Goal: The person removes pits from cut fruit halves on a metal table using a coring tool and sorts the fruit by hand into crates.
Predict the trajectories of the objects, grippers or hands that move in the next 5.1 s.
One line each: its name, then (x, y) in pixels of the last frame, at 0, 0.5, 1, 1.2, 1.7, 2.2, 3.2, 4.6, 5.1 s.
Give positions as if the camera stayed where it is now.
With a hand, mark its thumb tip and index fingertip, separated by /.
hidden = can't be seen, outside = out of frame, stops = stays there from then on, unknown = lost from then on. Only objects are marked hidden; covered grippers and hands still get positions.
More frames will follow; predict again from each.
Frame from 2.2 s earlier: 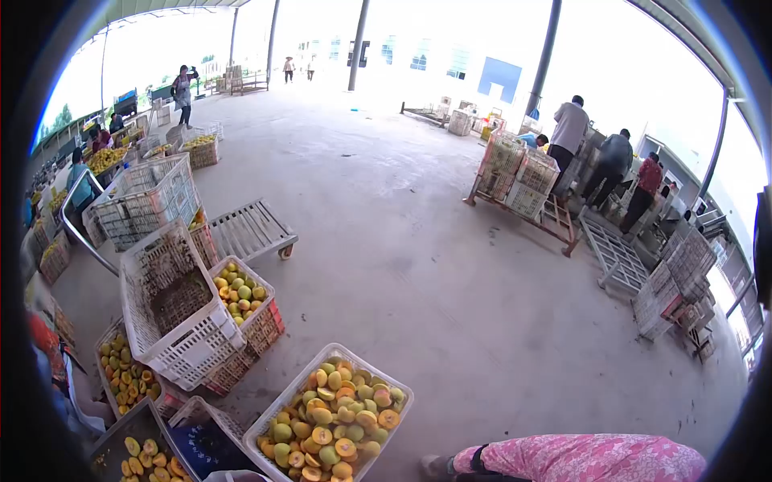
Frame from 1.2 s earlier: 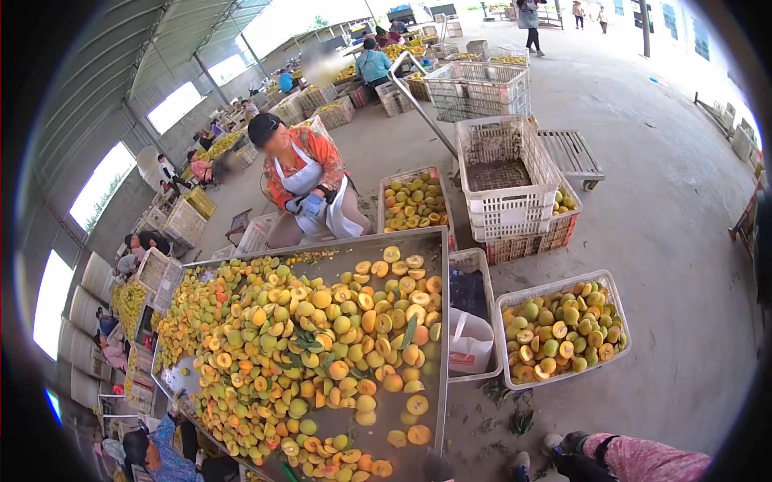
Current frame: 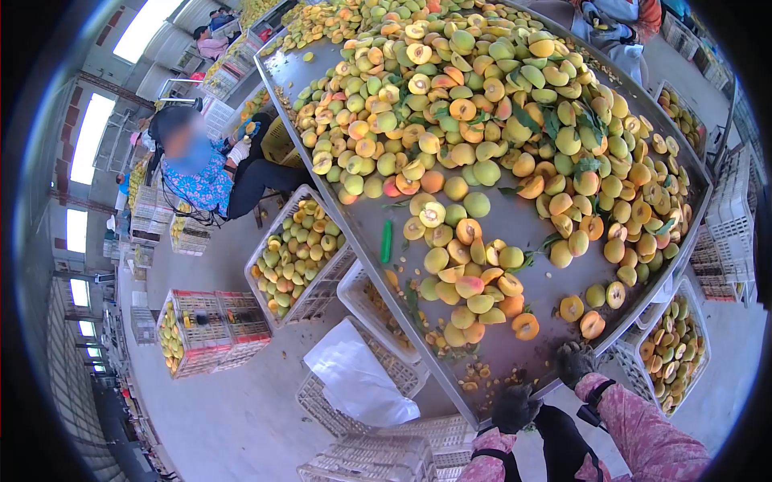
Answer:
green-handled coring tool: (386, 242) (386, 242) (386, 242) (386, 242) (386, 242) (386, 242) (390, 227) (414, 371) (420, 420)
left hand: (539, 398)/(531, 384) (420, 311)/(392, 306) (388, 277)/(374, 282) (391, 272)/(374, 281) (386, 288)/(370, 287) (399, 313)/(396, 307) (402, 306)/(403, 297) (432, 229)/(429, 208) (493, 342)/(505, 318)
right hand: (559, 358)/(561, 353) (561, 359)/(564, 357) (561, 361)/(564, 357) (563, 361)/(565, 356) (562, 360)/(566, 356) (562, 363)/(567, 360) (379, 244)/(380, 229) (404, 383)/(416, 365) (404, 428)/(419, 418)

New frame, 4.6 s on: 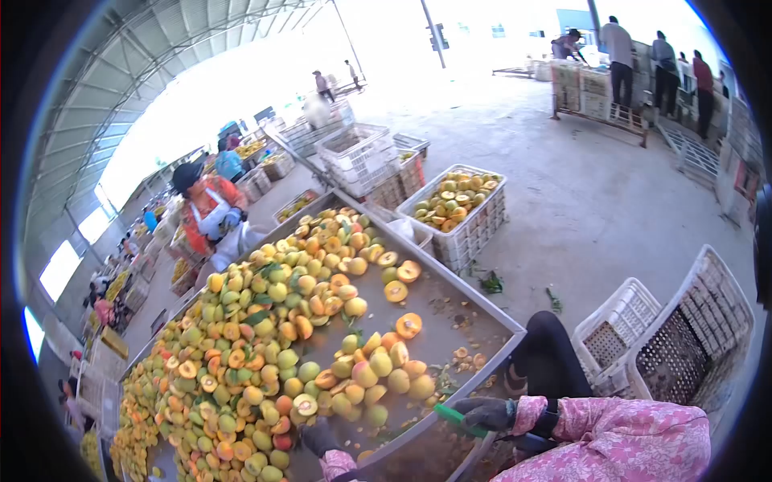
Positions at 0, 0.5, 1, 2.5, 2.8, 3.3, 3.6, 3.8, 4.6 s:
green-handled coring tool: (451, 415) (519, 392) (601, 401) (474, 426) (451, 454) (441, 459) (438, 464) (438, 465) (434, 474)
yellow-orange peach half: hidden hidden hidden (422, 461) (420, 467) (418, 473) stops
left hand: (320, 411)/(305, 413) (421, 350)/(398, 344) (412, 345)/(389, 340) (395, 467)/(404, 441) (393, 472)/(410, 445) (386, 476)/(400, 450) (388, 473)/(407, 453) (390, 468)/(409, 455) (399, 466)/(415, 459)
right hand: (464, 420)/(445, 414) (532, 404)/(518, 395) (613, 404)/(608, 404) (485, 429)/(467, 432) (463, 459)/(444, 459) outside/(440, 458) (461, 479)/(431, 450) (460, 464)/(440, 452) (447, 476)/(440, 466)

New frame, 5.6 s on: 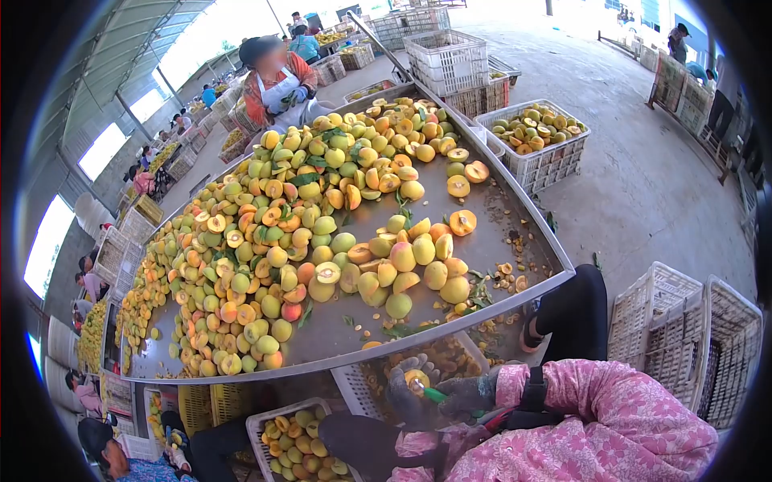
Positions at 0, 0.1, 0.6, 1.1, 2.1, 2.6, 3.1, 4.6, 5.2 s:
green-handled coring tool: (434, 395) (435, 394) (453, 377) (444, 394) (469, 389) (471, 388) (477, 380) (441, 369) (438, 373)
yellow-orange peach half: (416, 382) (415, 380) (410, 386) (419, 393) (316, 439) hidden hidden hidden hidden
pale green-yellow peach half: (327, 272) (327, 272) (327, 272) (327, 272) (327, 272) (327, 272) (327, 272) (412, 365) (417, 369)
left hand: (402, 365)/(418, 359) (392, 368)/(410, 357) (389, 378)/(399, 364) (402, 379)/(418, 367) (299, 430)/(300, 419) (297, 450)/(292, 454) (310, 287)/(305, 278) (389, 355)/(407, 334) (398, 360)/(405, 342)
right hand: (441, 410)/(435, 409) (440, 409)/(432, 409) (458, 387)/(451, 386) (451, 407)/(436, 381) (473, 399)/(475, 400) (467, 386)/(474, 402) (486, 396)/(479, 392) (444, 380)/(435, 370) (449, 396)/(433, 376)

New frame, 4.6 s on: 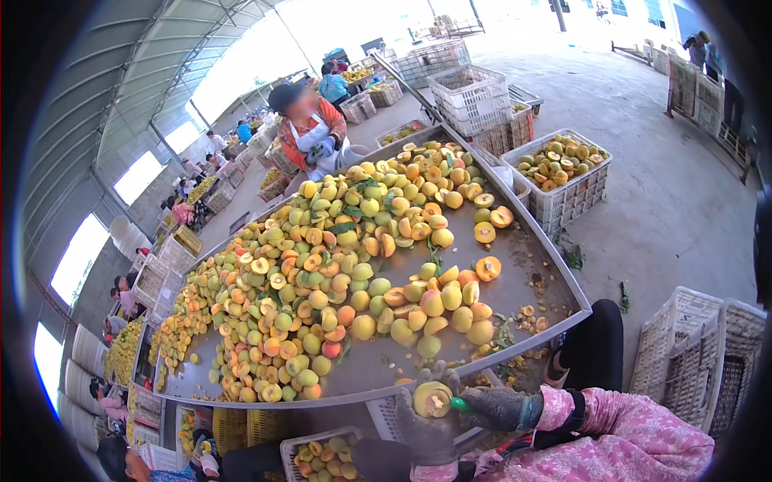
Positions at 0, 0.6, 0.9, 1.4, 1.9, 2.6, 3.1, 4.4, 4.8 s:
green-handled coring tool: (458, 404) (455, 407) (452, 409) (448, 416) (442, 420) (440, 425) (437, 426) (440, 432) (442, 433)
pale green-yellow peach half: (432, 400) (437, 404) (435, 406) (433, 409) (427, 412) (424, 415) (423, 415) (428, 421) (434, 418)
left hand: (413, 392)/(430, 374) (421, 396)/(429, 380) (421, 397)/(433, 384) (421, 396)/(432, 388) (411, 397)/(426, 392) (414, 401)/(427, 398) (414, 402)/(427, 399) (418, 407)/(437, 406) (421, 404)/(438, 403)
right hand: (459, 413)/(454, 405) (463, 427)/(451, 409) (453, 425)/(443, 409) (457, 435)/(452, 421) (438, 425)/(437, 427) (436, 442)/(435, 437) (440, 443)/(438, 443) (439, 444)/(445, 448) (440, 444)/(444, 447)

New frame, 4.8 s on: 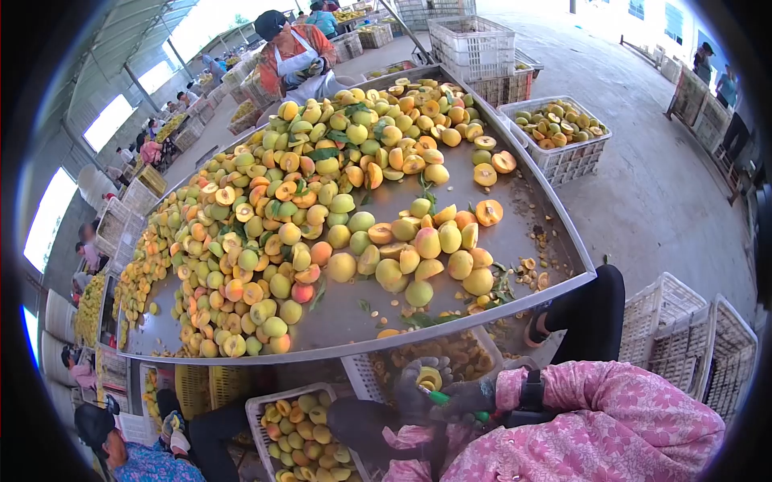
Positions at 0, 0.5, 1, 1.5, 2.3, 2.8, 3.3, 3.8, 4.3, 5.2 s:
green-handled coring tool: (439, 398) (447, 382) (443, 362) (443, 378) (448, 395) (463, 397) (481, 376) (487, 374) (502, 352) (464, 319)
pale green-yellow peach half: (428, 380) (406, 384) (422, 389) (421, 385) (434, 386) (400, 397) hidden hidden hidden hidden
large orange-fleshed peach half: (340, 266) (340, 266) (340, 266) (340, 266) (340, 266) (340, 266) (340, 266) (340, 266) (337, 277) (452, 351)
left hand: (414, 363)/(433, 362) (385, 374)/(403, 360) (395, 369)/(422, 366) (395, 370)/(423, 359) (412, 369)/(435, 362) (379, 383)/(399, 374) (293, 394)/(283, 393) (324, 270)/(316, 262) (344, 264)/(346, 250) (463, 347)/(449, 325)
right hand: (438, 412)/(442, 414) (451, 398)/(441, 396) (441, 382)/(445, 366) (447, 392)/(441, 382) (452, 392)/(445, 397) (470, 413)/(465, 409) (482, 383)/(486, 388) (488, 371)/(487, 380) (508, 354)/(498, 360) (461, 343)/(453, 322)

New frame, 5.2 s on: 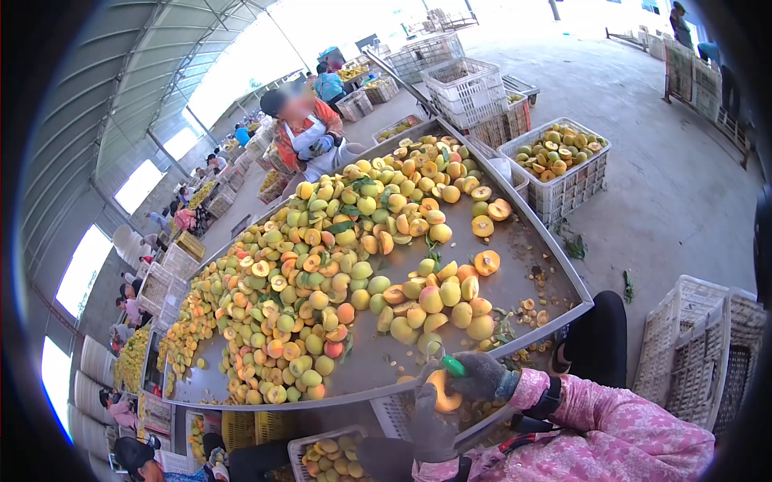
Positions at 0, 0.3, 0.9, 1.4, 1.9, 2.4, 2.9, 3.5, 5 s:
green-handled coring tool: (451, 364) (462, 389) (453, 413) (454, 417) (448, 422) (448, 422) (453, 426) (459, 428) (463, 427)
large orange-fleshed peach half: (443, 390) (425, 403) (431, 415) (433, 418) (432, 416) (432, 416) (439, 421) (443, 421) (446, 423)
left hand: (445, 387)/(435, 370) (441, 397)/(432, 385) (412, 411)/(423, 387) (435, 406)/(434, 389) (420, 402)/(431, 388) (415, 404)/(432, 391) (451, 411)/(448, 402) (429, 407)/(446, 397) (428, 405)/(450, 400)
right hand: (447, 384)/(443, 367) (461, 402)/(451, 387) (460, 427)/(455, 412) (453, 424)/(445, 421) (447, 424)/(434, 426) (448, 432)/(444, 435) (455, 437)/(446, 438) (456, 440)/(451, 442) (464, 430)/(461, 436)

